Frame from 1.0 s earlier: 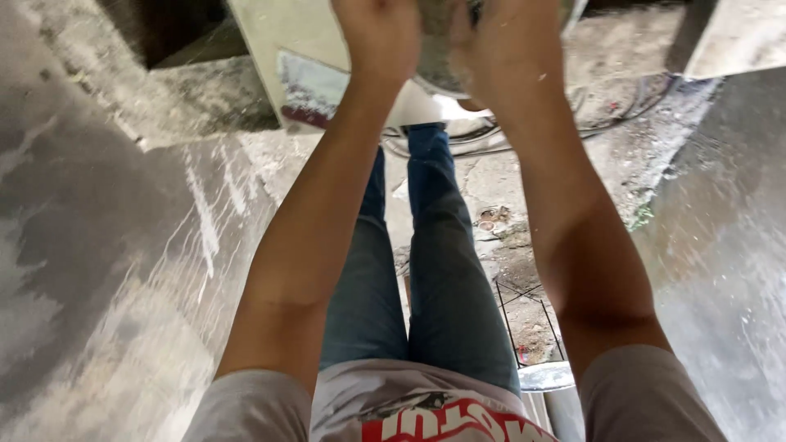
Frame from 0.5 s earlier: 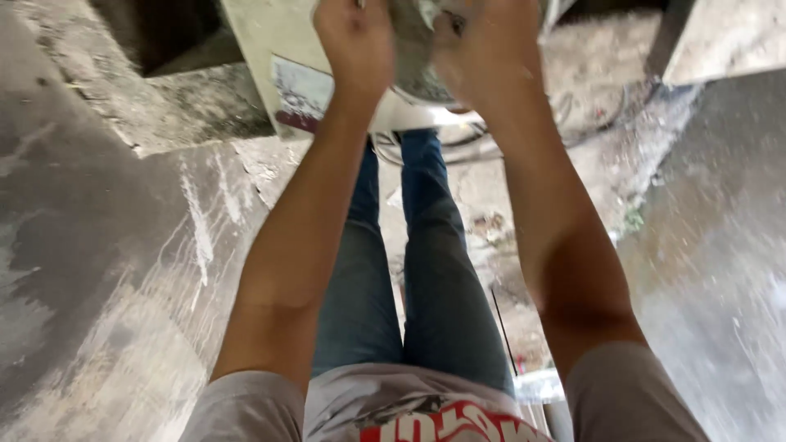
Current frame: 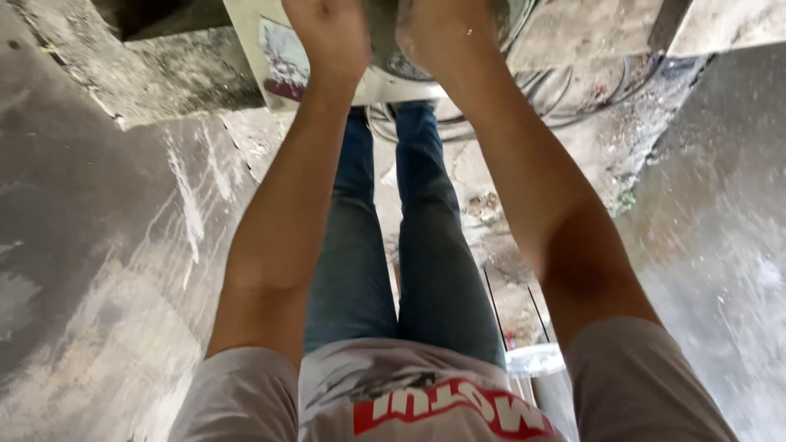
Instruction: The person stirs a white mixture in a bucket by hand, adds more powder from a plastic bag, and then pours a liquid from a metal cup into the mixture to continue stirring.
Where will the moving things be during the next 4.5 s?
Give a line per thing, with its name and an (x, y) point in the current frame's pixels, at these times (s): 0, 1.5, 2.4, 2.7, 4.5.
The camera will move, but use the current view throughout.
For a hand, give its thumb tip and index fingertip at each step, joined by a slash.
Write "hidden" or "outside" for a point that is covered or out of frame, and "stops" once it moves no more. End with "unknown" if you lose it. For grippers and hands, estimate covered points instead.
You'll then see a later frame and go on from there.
small bucket of grey-white mixture: (436, 18) hidden (447, 41) (459, 33) (487, 32)
trowel with black and yellow handle: hidden hidden hidden (499, 10) (463, 46)
right hand: (423, 26)/(432, 25) (448, 22)/(438, 9) (476, 10)/(482, 12) (479, 31)/(485, 30) (452, 51)/(468, 42)

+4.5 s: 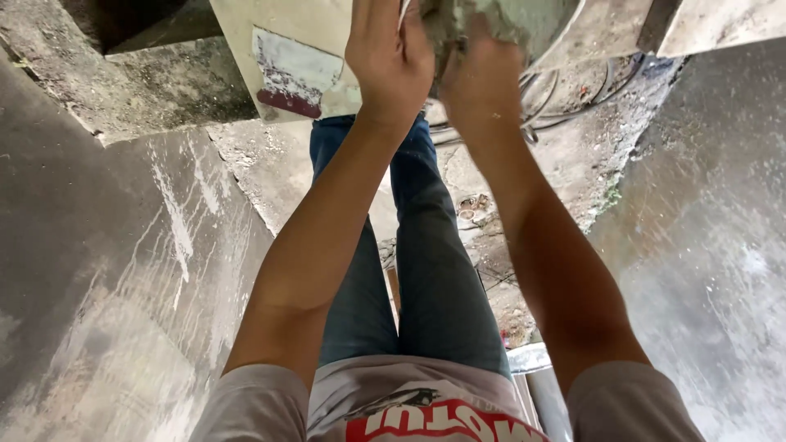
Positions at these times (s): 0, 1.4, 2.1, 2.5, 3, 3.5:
small bucket of grey-white mixture: (494, 25) hidden (470, 33) (470, 21) (469, 17) (464, 30)
trowel with black and yellow handle: (464, 37) hidden (480, 37) (468, 34) (473, 19) (506, 22)

